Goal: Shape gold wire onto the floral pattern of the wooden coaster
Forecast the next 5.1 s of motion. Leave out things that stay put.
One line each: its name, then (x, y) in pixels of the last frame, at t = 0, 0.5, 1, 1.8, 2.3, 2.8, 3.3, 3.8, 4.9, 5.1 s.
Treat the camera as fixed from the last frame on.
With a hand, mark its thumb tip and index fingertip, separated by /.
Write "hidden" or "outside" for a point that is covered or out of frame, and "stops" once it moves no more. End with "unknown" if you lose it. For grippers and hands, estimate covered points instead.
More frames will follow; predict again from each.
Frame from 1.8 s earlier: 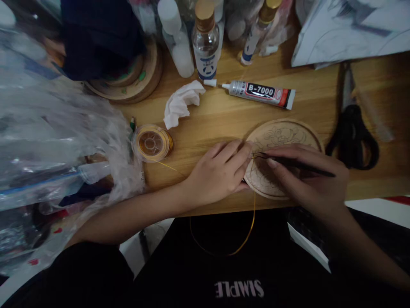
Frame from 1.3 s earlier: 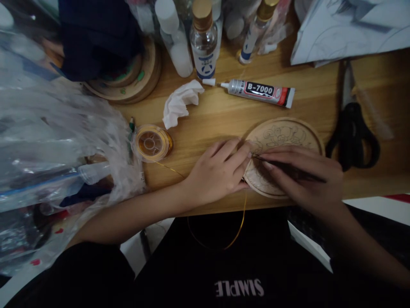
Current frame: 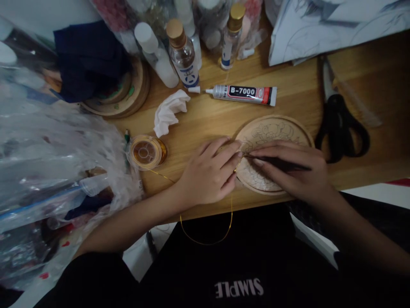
black tweezers: (279, 163) (281, 157) (280, 157) (274, 166) (265, 171) (265, 171) (264, 172) (259, 174) (277, 150) (277, 148)
thin gold wire: (206, 244) (202, 241) (202, 236) stops
right hand: (258, 162)/(250, 157) (259, 158)/(252, 153) (258, 159)/(251, 152) (255, 163)/(247, 156) (248, 163)/(244, 159) (248, 165)/(245, 160) (248, 165)/(243, 153) (245, 164)/(239, 154) (259, 158)/(251, 154) (259, 159)/(250, 152)

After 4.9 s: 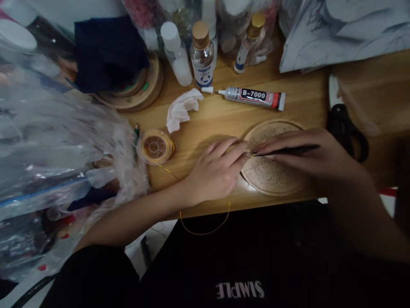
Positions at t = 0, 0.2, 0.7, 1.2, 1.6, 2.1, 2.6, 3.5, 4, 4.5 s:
black tweezers: (286, 151) (287, 148) (287, 146) (288, 150) (289, 152) (289, 152) (289, 154) (337, 134) (305, 133) (306, 133)
right hand: (268, 158)/(260, 154) (268, 159)/(259, 152) (265, 156)/(259, 152) (263, 158)/(260, 151) (265, 158)/(261, 151) (263, 158)/(260, 150) (264, 159)/(261, 151) (310, 135)/(308, 115) (310, 135)/(293, 126) unknown

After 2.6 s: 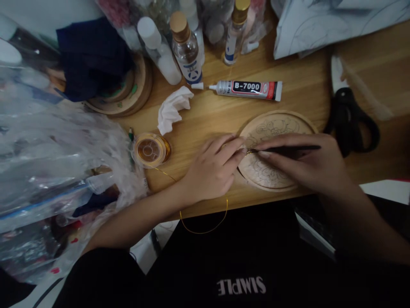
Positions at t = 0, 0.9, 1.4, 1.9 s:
black tweezers: (285, 149) (338, 123) (303, 124) (305, 125)
right hand: (260, 155)/(256, 147) (310, 125)/(306, 104) (310, 126)/(291, 117) unknown

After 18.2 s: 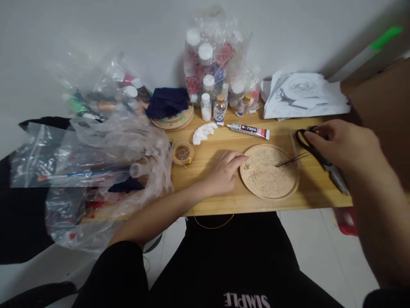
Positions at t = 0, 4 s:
thin gold wire: (215, 228) (239, 166)
left hand: (230, 173)/(248, 160) (246, 158)/(248, 155)

